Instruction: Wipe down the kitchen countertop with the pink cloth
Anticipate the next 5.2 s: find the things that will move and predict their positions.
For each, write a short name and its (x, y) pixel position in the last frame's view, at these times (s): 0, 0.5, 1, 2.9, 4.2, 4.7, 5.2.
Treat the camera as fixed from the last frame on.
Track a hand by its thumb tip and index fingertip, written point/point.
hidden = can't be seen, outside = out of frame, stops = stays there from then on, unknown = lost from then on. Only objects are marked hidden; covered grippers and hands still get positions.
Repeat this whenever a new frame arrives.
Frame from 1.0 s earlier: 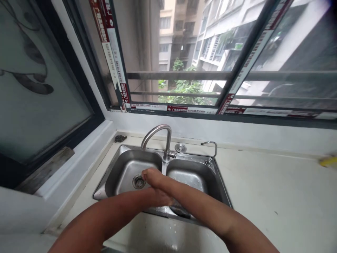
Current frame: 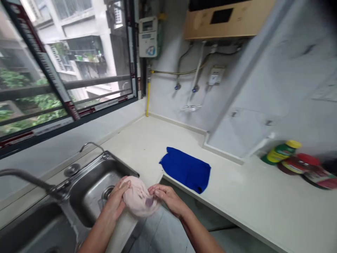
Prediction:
pink cloth: (139, 197) (234, 208) (301, 224) outside outside outside outside
left hand: (133, 182)/(129, 177) (229, 211)/(225, 199) (328, 249)/(278, 196) outside outside outside outside/(336, 182)
right hand: (154, 189)/(150, 193) (253, 190)/(245, 194) (314, 214)/(291, 207) outside outside outside outside

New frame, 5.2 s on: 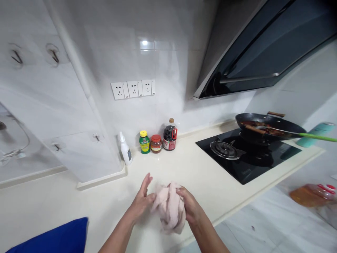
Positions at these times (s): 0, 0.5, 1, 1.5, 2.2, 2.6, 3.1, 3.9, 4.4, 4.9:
pink cloth: (170, 207) (173, 204) (185, 157) (188, 185) (177, 180) (217, 180) (190, 157) (160, 168) (157, 177) (143, 183)
left hand: (155, 192)/(153, 179) (155, 187)/(150, 190) (158, 161)/(158, 164) (177, 204)/(176, 208) (171, 192)/(167, 183) (217, 195)/(211, 178) (193, 194)/(192, 188) (168, 184)/(160, 175) (166, 175)/(156, 171) (147, 182)/(142, 179)
right hand: (172, 190)/(168, 192) (202, 193)/(193, 191) (216, 151)/(211, 152) (216, 181)/(218, 187) (183, 185)/(179, 176) (224, 191)/(219, 180) (188, 151)/(186, 146) (152, 169)/(151, 164) (181, 177)/(176, 172) (187, 181)/(182, 173)

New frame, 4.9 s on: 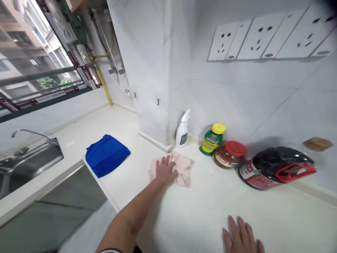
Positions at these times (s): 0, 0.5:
pink cloth: (174, 169) (158, 210)
left hand: (177, 172)/(176, 164) (162, 222)/(161, 203)

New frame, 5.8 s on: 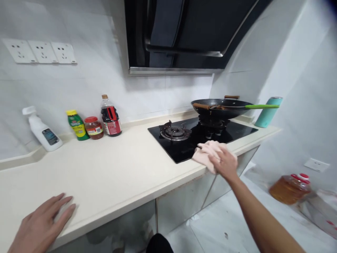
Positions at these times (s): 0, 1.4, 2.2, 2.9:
pink cloth: (211, 155) (112, 206) (145, 194) (88, 231)
left hand: (70, 209)/(72, 202) (53, 210)/(65, 203) (64, 207)/(68, 201) (77, 244)/(75, 230)
right hand: (210, 155)/(211, 150) (111, 232)/(96, 219) (147, 206)/(137, 193) (109, 231)/(92, 218)

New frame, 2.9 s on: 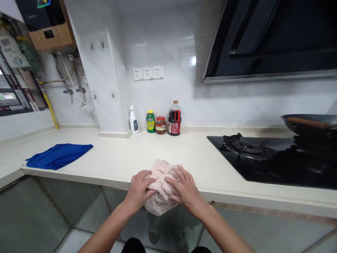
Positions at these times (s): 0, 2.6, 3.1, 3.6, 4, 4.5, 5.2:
pink cloth: (161, 186) (118, 182) (112, 184) (108, 180) (164, 185) (184, 188) (174, 185)
left hand: (155, 190)/(155, 181) (125, 198)/(122, 176) (112, 191)/(113, 180) (108, 191)/(111, 174) (174, 202)/(172, 180) (183, 193)/(189, 183) (181, 198)/(177, 180)

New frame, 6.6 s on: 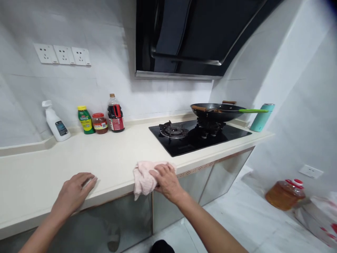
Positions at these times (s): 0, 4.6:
pink cloth: (149, 176) (115, 215)
right hand: (154, 186)/(149, 172) (110, 225)/(115, 204)

